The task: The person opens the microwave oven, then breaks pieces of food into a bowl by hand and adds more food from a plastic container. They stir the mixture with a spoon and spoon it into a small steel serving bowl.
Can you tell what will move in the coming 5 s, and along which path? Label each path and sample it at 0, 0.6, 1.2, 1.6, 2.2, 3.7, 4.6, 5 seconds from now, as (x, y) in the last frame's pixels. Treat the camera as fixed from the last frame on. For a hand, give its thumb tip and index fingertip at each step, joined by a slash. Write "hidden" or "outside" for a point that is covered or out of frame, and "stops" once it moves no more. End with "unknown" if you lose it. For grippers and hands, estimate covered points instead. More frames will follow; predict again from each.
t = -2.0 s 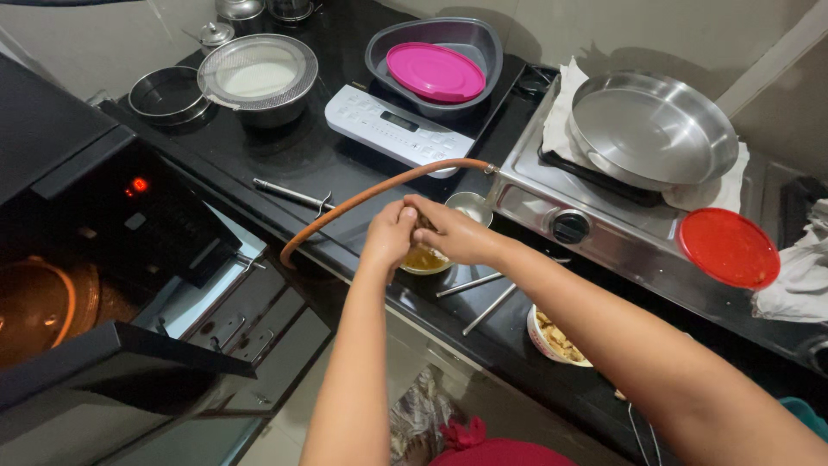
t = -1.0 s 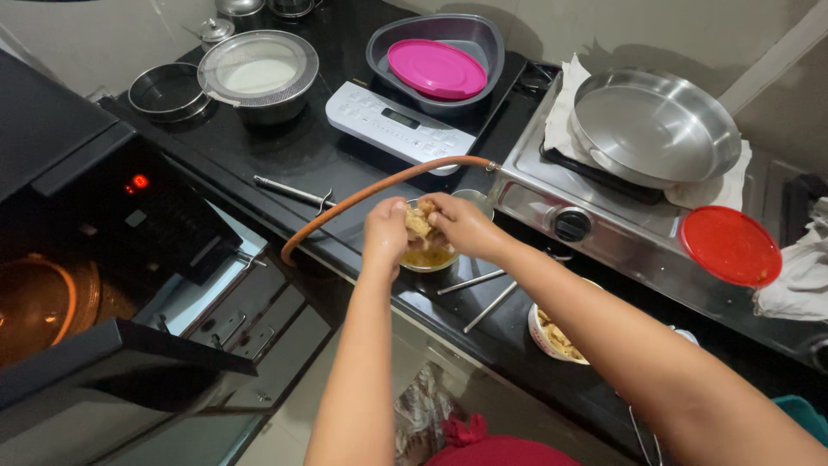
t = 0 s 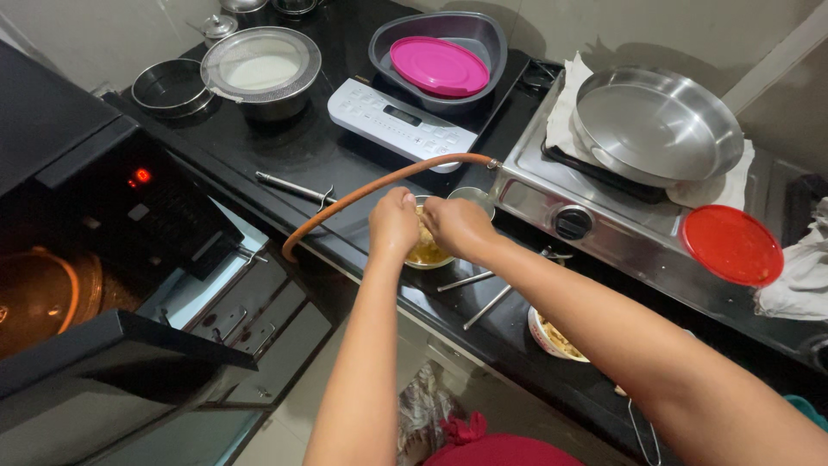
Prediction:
left hand: (410, 196)/(409, 194) (413, 198)/(414, 200) (405, 199)/(406, 202) (409, 199)/(411, 201) (406, 194)/(411, 198) (428, 216)/(426, 216) (423, 201)/(415, 203) (425, 206)/(418, 198)
right hand: (424, 218)/(434, 218) (434, 225)/(432, 214) (435, 217)/(423, 214) (433, 229)/(419, 210) (431, 210)/(427, 205) (429, 215)/(427, 215) (436, 203)/(435, 200) (429, 218)/(418, 213)

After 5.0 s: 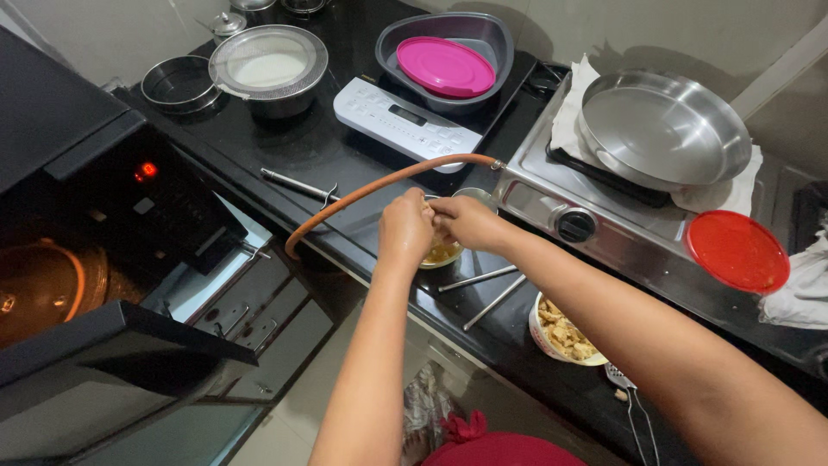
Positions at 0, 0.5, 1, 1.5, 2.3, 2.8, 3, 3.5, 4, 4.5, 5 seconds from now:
light brown piece of food: (428, 211) (433, 202) (428, 210) (435, 211) (427, 206) (436, 208) (436, 213) (437, 213) (431, 209) (420, 224) (410, 226)
left hand: (429, 206)/(422, 198) (438, 202)/(431, 197) (422, 211)/(415, 185) (432, 204)/(421, 208) (435, 214)/(425, 200) (433, 209)/(427, 212) (425, 213)/(425, 211) (419, 214)/(419, 215) (416, 209)/(410, 211) (405, 220)/(404, 221) (398, 223)/(401, 217)
right hand: (433, 218)/(422, 213) (442, 206)/(436, 200) (447, 217)/(438, 204) (436, 216)/(445, 211) (432, 209)/(424, 201) (440, 206)/(435, 201) (439, 209)/(432, 202) (443, 214)/(438, 205) (435, 211)/(452, 217) (435, 238)/(432, 230) (417, 236)/(410, 215)

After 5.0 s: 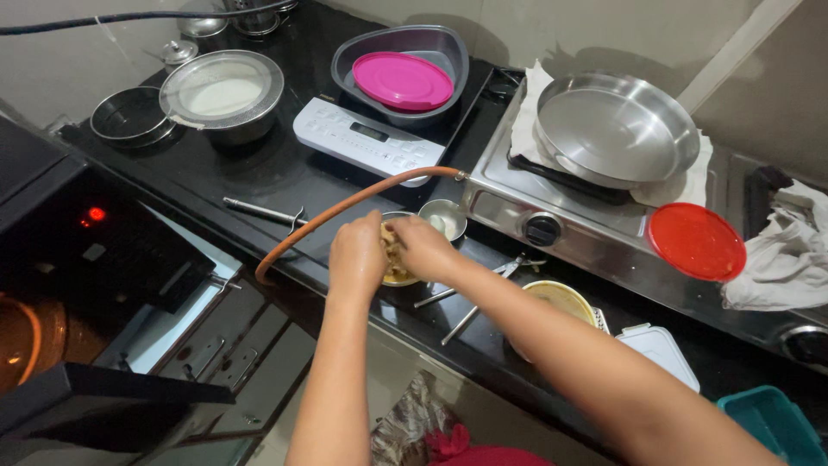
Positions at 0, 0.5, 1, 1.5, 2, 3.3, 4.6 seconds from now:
light brown piece of food: (388, 237) (406, 221) (404, 227) (408, 228) (397, 222) hidden hidden
left hand: (376, 236)/(378, 230) (398, 220)/(399, 220) (391, 226)/(393, 226) (398, 229)/(390, 230) (386, 222)/(386, 223) (388, 216)/(388, 216) (516, 309)/(510, 306)
right hand: (396, 247)/(387, 226) (407, 225)/(411, 224) (417, 230)/(405, 222) (421, 232)/(413, 223) (402, 225)/(406, 219) (416, 208)/(402, 198) (554, 301)/(551, 284)

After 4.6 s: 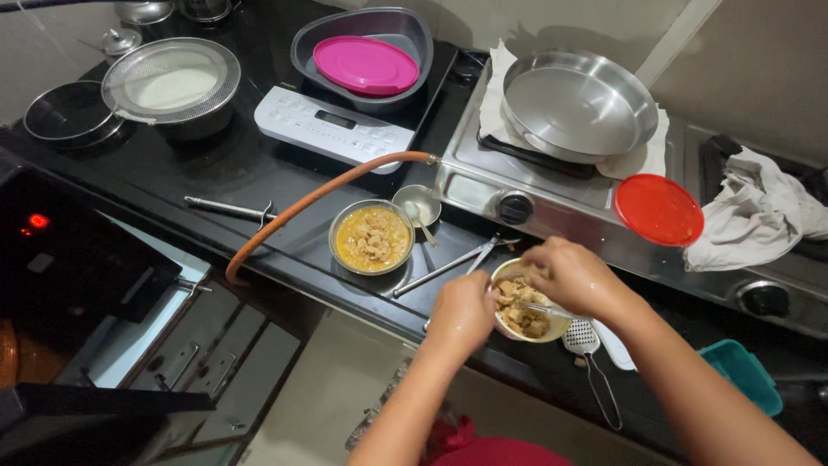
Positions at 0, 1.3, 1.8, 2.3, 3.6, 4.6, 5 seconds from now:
white plastic tub with red print: (528, 302) (528, 302) (528, 302) (528, 302) (449, 265) (347, 187) (344, 182)
steel spoon: (554, 311) (404, 236) (410, 226) (411, 247) (413, 175) (385, 168) (394, 203)
left hand: (495, 290)/(489, 287) (379, 277)/(381, 280) (369, 279)/(371, 282) (413, 301)/(420, 304) (418, 284)/(408, 290) (349, 224)/(313, 211) (349, 228)/(316, 215)
right hand: (530, 279)/(526, 263) (439, 255)/(427, 243) (433, 227)/(424, 220) (450, 253)/(435, 243) (467, 173)/(453, 165) (427, 190)/(402, 171) (429, 211)/(409, 204)

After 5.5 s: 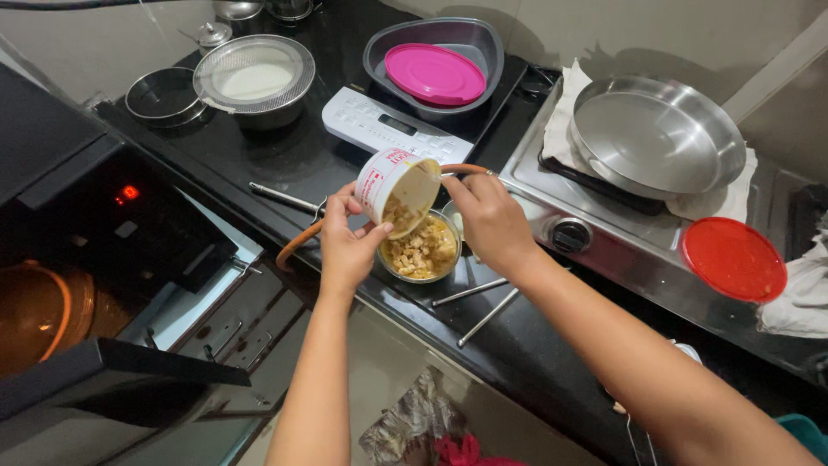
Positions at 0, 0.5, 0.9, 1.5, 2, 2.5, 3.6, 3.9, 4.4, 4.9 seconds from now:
white plastic tub with red print: (397, 192) (405, 188) (398, 184) (389, 180) (405, 190) (410, 191) (361, 186) stops
steel spoon: (437, 177) (443, 214) (436, 213) (426, 177) (441, 180) (452, 210) (459, 232) (455, 225) (447, 257) (459, 233)
left hand: (391, 226)/(358, 209) (395, 229)/(369, 211) (388, 223)/(358, 205) (369, 207)/(340, 196) (390, 228)/(368, 196) (395, 231)/(373, 203) (358, 222)/(326, 211) (356, 226)/(325, 216) stops
right hand: (471, 207)/(449, 183) (480, 228)/(461, 210) (476, 228)/(455, 208) (450, 205)/(432, 182) (474, 198)/(452, 182) (488, 224)/(473, 214) (477, 244)/(467, 236) (487, 243)/(475, 225) (486, 290)/(467, 265) (492, 248)/(474, 227)

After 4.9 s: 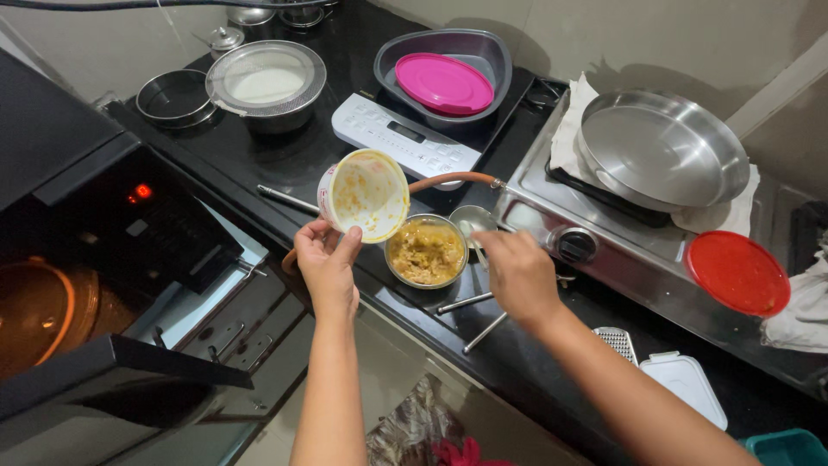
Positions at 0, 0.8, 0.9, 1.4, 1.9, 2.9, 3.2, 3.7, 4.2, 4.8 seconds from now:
white plastic tub with red print: (365, 195) (371, 196) (384, 196) (406, 190) (415, 189) (422, 187) (417, 189) (420, 193) (412, 195) (404, 181)
steel spoon: (462, 241) (463, 230) (438, 198) (442, 185) (446, 170) (430, 200) (443, 198) (446, 222) (460, 243) (442, 241)
left hand: (357, 232)/(327, 223) (361, 228)/(330, 213) (371, 227)/(340, 206) (383, 222)/(359, 188) (388, 217)/(368, 184) (403, 220)/(381, 175) (402, 221)/(382, 174) (405, 229)/(385, 179) (400, 234)/(382, 188) (410, 224)/(379, 180)
right hand: (494, 257)/(477, 235) (498, 254)/(479, 232) (491, 237)/(471, 212) (474, 208)/(459, 191) (473, 193)/(458, 177) (456, 218)/(438, 202) (475, 217)/(457, 202) (480, 234)/(467, 223) (488, 255)/(477, 239) (473, 259)/(462, 242)

